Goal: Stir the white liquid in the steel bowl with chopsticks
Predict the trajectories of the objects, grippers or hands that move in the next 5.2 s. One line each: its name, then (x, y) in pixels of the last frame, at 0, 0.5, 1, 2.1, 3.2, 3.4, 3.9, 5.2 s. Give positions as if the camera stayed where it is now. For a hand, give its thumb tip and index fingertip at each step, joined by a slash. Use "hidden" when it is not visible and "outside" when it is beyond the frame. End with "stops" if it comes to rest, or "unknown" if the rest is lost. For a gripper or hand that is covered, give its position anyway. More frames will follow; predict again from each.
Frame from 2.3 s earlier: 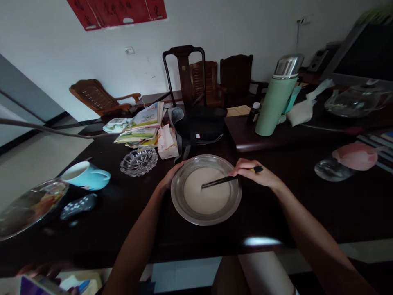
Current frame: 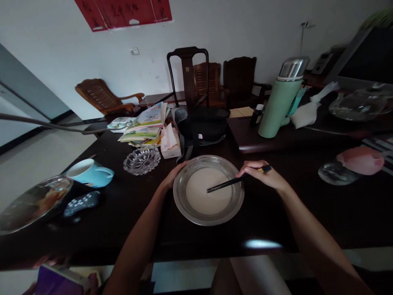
pair of black chopsticks: (239, 179) (239, 175) (246, 176) (242, 174) (235, 180) (247, 177) (243, 182) (235, 180)

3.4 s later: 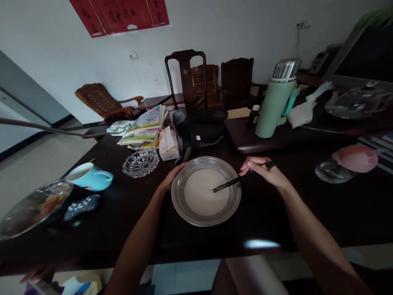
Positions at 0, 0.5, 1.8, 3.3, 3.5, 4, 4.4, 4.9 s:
pair of black chopsticks: (244, 177) (240, 182) (232, 181) (242, 176) (238, 180) (237, 180) (235, 178) (242, 175)
right hand: (243, 166)/(238, 172) (241, 169)/(236, 177) (237, 172)/(233, 178) (244, 167)/(239, 174) (242, 169)/(237, 177) (241, 170)/(235, 177) (241, 170)/(236, 176) (242, 166)/(238, 174)

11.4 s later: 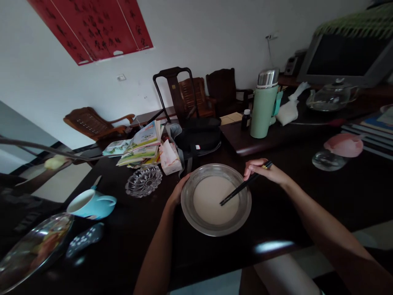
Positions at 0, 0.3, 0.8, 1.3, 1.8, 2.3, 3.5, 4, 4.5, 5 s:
pair of black chopsticks: (247, 183) (241, 179) (244, 183) (237, 186) (237, 181) (241, 181) (238, 183) (243, 178) (251, 182) (242, 185)

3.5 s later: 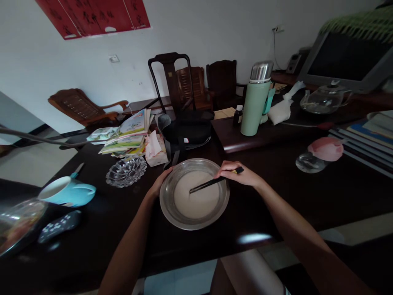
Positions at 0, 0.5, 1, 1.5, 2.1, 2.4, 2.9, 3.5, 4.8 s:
pair of black chopsticks: (217, 180) (223, 176) (229, 181) (221, 183) (229, 179) (228, 176) (229, 179) (217, 179) (221, 172)
right hand: (224, 172)/(220, 177) (226, 168)/(222, 174) (228, 167)/(224, 175) (225, 170)/(223, 178) (228, 167)/(224, 175) (228, 166)/(225, 174) (229, 164)/(225, 173) (220, 168)/(219, 177) (224, 162)/(221, 170)

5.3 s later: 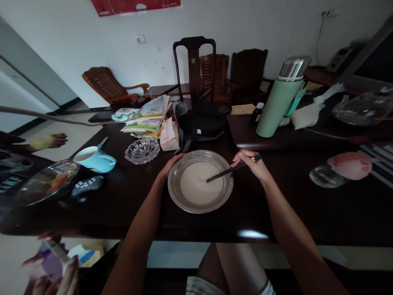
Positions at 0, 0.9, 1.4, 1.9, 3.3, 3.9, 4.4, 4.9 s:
pair of black chopsticks: (234, 169) (229, 173) (225, 169) (231, 166) (226, 173) (231, 166) (234, 166) (233, 170)
left hand: (183, 155)/(190, 155) (184, 153)/(188, 152) (183, 154)/(187, 150) (183, 154)/(187, 155) (183, 154)/(188, 155) (182, 155)/(188, 155) (183, 154)/(189, 153) (180, 153)/(186, 148)

